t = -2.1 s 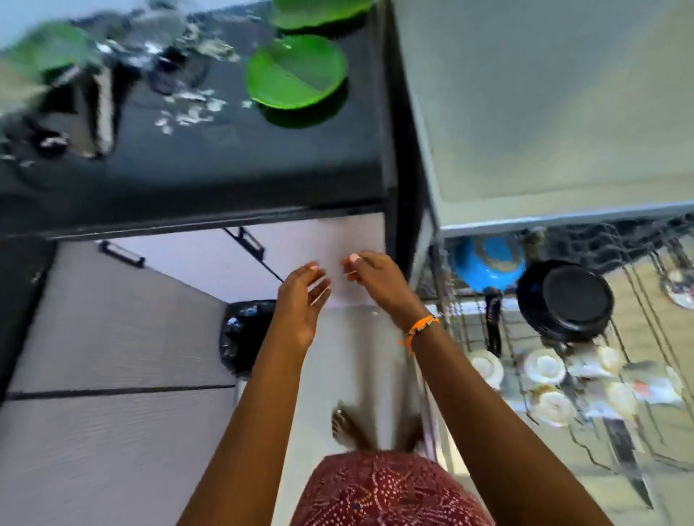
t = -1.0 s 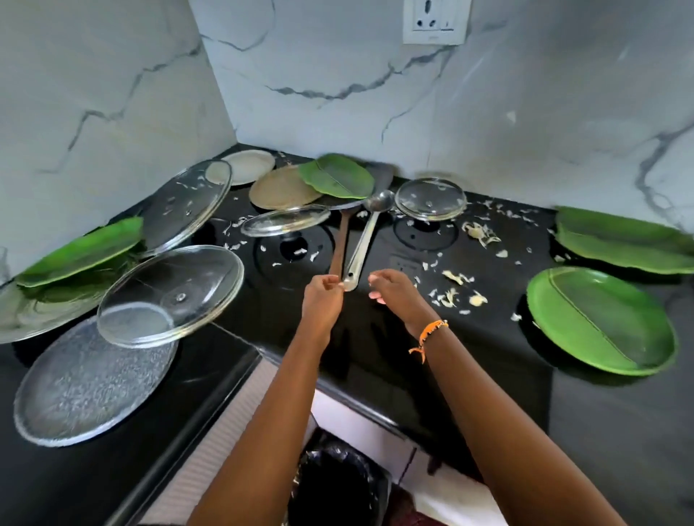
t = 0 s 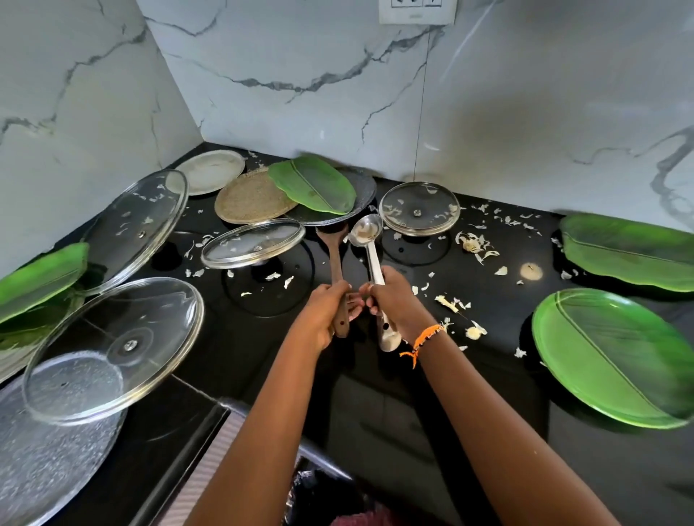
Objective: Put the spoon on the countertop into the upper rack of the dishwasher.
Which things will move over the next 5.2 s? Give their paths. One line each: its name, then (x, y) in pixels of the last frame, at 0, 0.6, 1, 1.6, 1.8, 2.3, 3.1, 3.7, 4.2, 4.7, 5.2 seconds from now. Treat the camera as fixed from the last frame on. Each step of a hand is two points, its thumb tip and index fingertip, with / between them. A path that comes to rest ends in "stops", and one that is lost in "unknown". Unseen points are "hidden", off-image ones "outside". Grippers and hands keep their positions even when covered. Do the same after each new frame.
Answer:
wooden spoon: (336, 271) (339, 305) (458, 483) outside hidden hidden outside outside outside outside outside
steel ladle: (376, 273) (406, 300) outside outside hidden hidden outside outside stops
left hand: (349, 287)/(351, 290) (327, 355)/(314, 370) outside outside unknown
right hand: (374, 292)/(367, 278) (403, 354)/(407, 308) outside unknown

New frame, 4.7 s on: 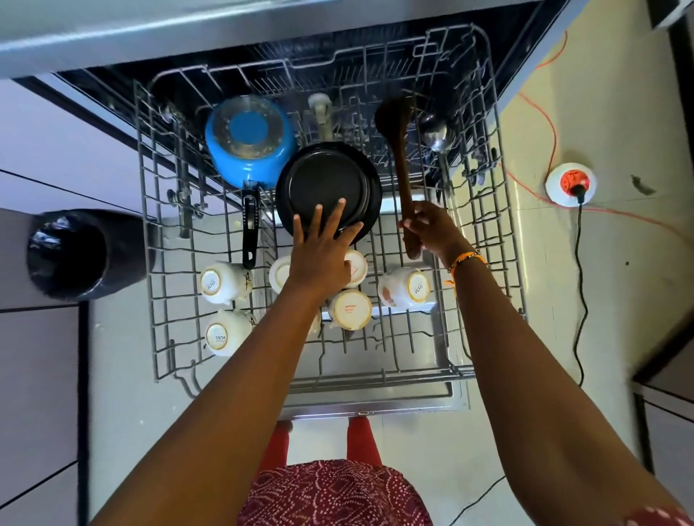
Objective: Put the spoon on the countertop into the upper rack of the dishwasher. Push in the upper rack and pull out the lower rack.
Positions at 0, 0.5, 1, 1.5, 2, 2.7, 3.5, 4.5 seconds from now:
upper dishwasher rack: (331, 212) (331, 212) (331, 212) (331, 212) (331, 212) (327, 148) (327, 101) (336, 95)
left hand: (348, 258)/(359, 215) (356, 263)/(350, 219) (338, 286)/(337, 254) (279, 388)/(295, 391) (257, 392)/(271, 399) (254, 300)/(261, 310) (246, 187)/(253, 193) (240, 118)/(246, 119)
right hand: (408, 224)/(406, 212) (403, 223)/(393, 203) (412, 233)/(395, 219) (328, 376)/(315, 400) (349, 380)/(332, 398) (334, 290)/(321, 306) (324, 176)/(307, 187) (318, 107)/(303, 111)

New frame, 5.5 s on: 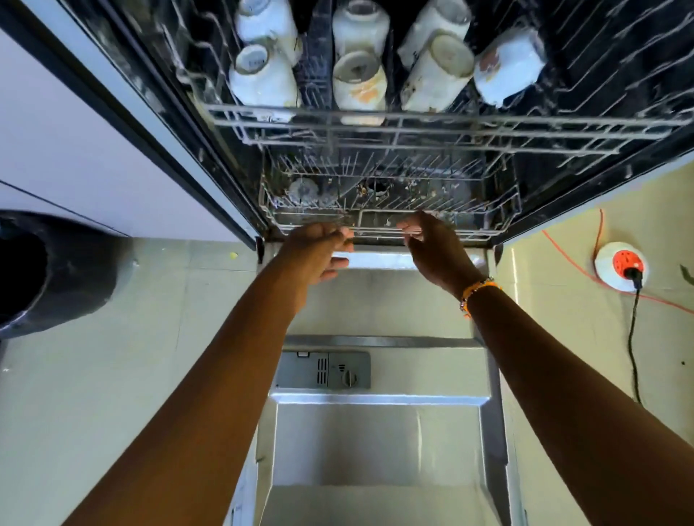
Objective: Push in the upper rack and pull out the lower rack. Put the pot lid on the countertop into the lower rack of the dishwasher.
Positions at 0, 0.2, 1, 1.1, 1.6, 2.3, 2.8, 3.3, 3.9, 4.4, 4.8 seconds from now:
lower dishwasher rack: (388, 195) (388, 195) (385, 265) (384, 282) (391, 339) (396, 335) stops
left hand: (346, 230)/(359, 236) (331, 283)/(339, 281) (369, 391)/(373, 368) (369, 422)/(378, 398) (359, 498)/(369, 485) outside unknown
right hand: (411, 239)/(398, 228) (400, 240)/(397, 201) (386, 379)/(392, 384) (389, 404)/(392, 406) (401, 490)/(388, 485) outside unknown

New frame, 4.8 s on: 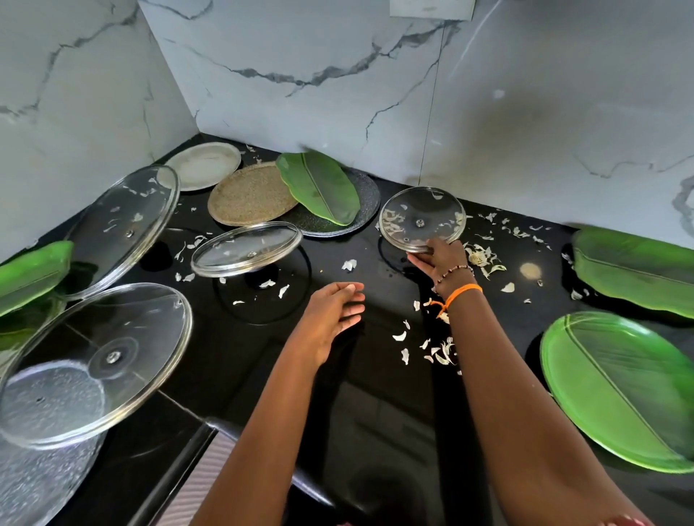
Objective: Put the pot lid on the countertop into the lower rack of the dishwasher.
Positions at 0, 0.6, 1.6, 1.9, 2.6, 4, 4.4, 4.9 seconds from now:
small glass lid: (422, 219) (211, 307) outside outside outside outside outside outside
medium-large glass lid with black knob: (95, 363) (95, 363) (168, 396) outside hidden outside outside outside
left hand: (351, 288)/(366, 288) (173, 332)/(181, 314) outside outside outside outside outside outside
right hand: (424, 244)/(423, 235) (264, 302)/(251, 313) (218, 409)/(204, 410) outside unknown

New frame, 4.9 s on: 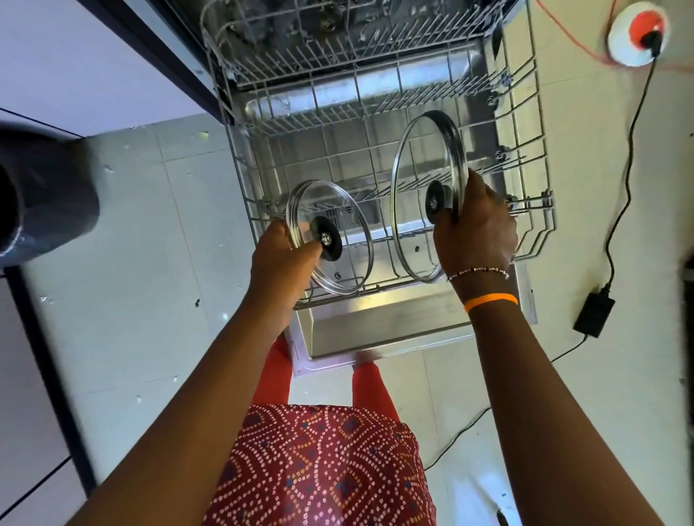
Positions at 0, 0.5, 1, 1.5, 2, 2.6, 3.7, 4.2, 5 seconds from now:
small glass lid: (330, 237) (332, 241) (325, 233) (433, 206) (450, 199) (438, 193) (436, 199) (434, 219) (430, 214)
medium-large glass lid with black knob: (428, 196) (409, 201) (389, 210) stops
left hand: (321, 240)/(308, 234) (324, 248)/(312, 236) (309, 237)/(306, 226) (373, 221)/(389, 200) (406, 225)/(422, 219) (411, 224)/(426, 221) (394, 217)/(409, 216) (413, 224)/(410, 214) (305, 240)/(316, 225)
right hand: (445, 199)/(463, 172) (427, 213)/(443, 175) (388, 238)/(413, 207) (465, 227)/(459, 208) (462, 206)/(468, 191) (452, 199)/(460, 180) (446, 210)/(450, 205) (443, 229)/(449, 220) (345, 231)/(334, 220)

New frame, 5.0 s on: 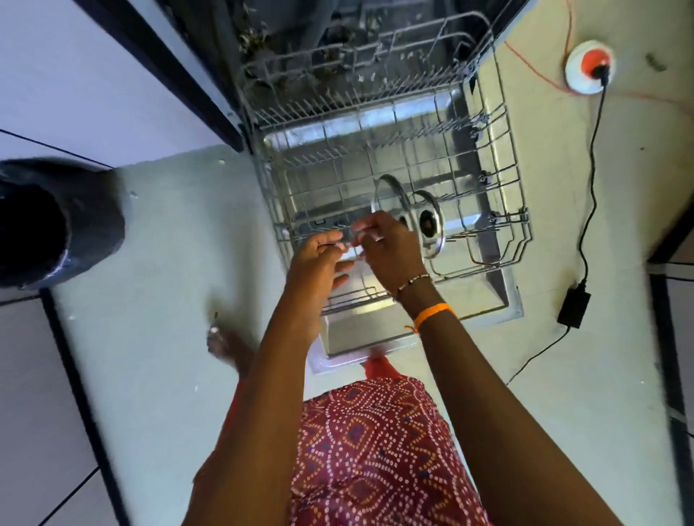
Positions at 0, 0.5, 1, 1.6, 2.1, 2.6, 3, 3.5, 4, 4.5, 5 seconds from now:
left hand: (340, 245)/(347, 234) outside unknown
right hand: (366, 238)/(357, 230) outside unknown

